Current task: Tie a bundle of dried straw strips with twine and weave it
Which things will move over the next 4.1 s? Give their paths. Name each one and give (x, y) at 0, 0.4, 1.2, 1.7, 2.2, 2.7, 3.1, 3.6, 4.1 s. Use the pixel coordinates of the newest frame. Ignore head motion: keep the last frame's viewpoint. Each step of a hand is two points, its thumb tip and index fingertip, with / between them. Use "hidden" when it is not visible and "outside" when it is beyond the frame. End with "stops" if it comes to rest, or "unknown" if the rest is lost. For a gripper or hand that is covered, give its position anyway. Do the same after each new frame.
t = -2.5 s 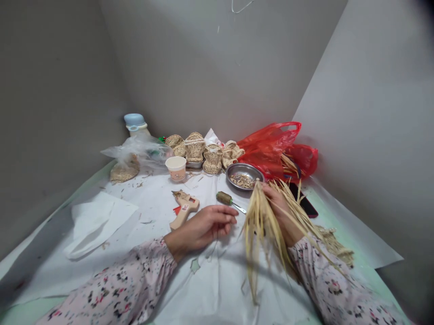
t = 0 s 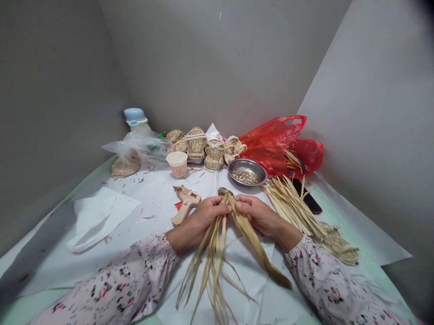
partly split dried straw leaf bundle: (220, 235) (219, 235) (218, 235) (218, 234) (219, 234) (224, 234) (234, 218) (235, 217) (247, 205)
left hand: (235, 211)/(235, 207) (236, 210)/(234, 210) (235, 207)/(230, 216) (232, 204)/(229, 207) (237, 210)/(236, 210) (243, 220)/(242, 223) (246, 228)/(244, 233) (245, 224)/(245, 228) (244, 227)/(244, 234)
right hand: (234, 206)/(235, 210) (235, 210)/(238, 210) (233, 211)/(233, 214) (232, 206)/(234, 209) (234, 201)/(230, 203) (237, 197)/(235, 198) (249, 186)/(250, 190) (251, 184)/(252, 189) unknown

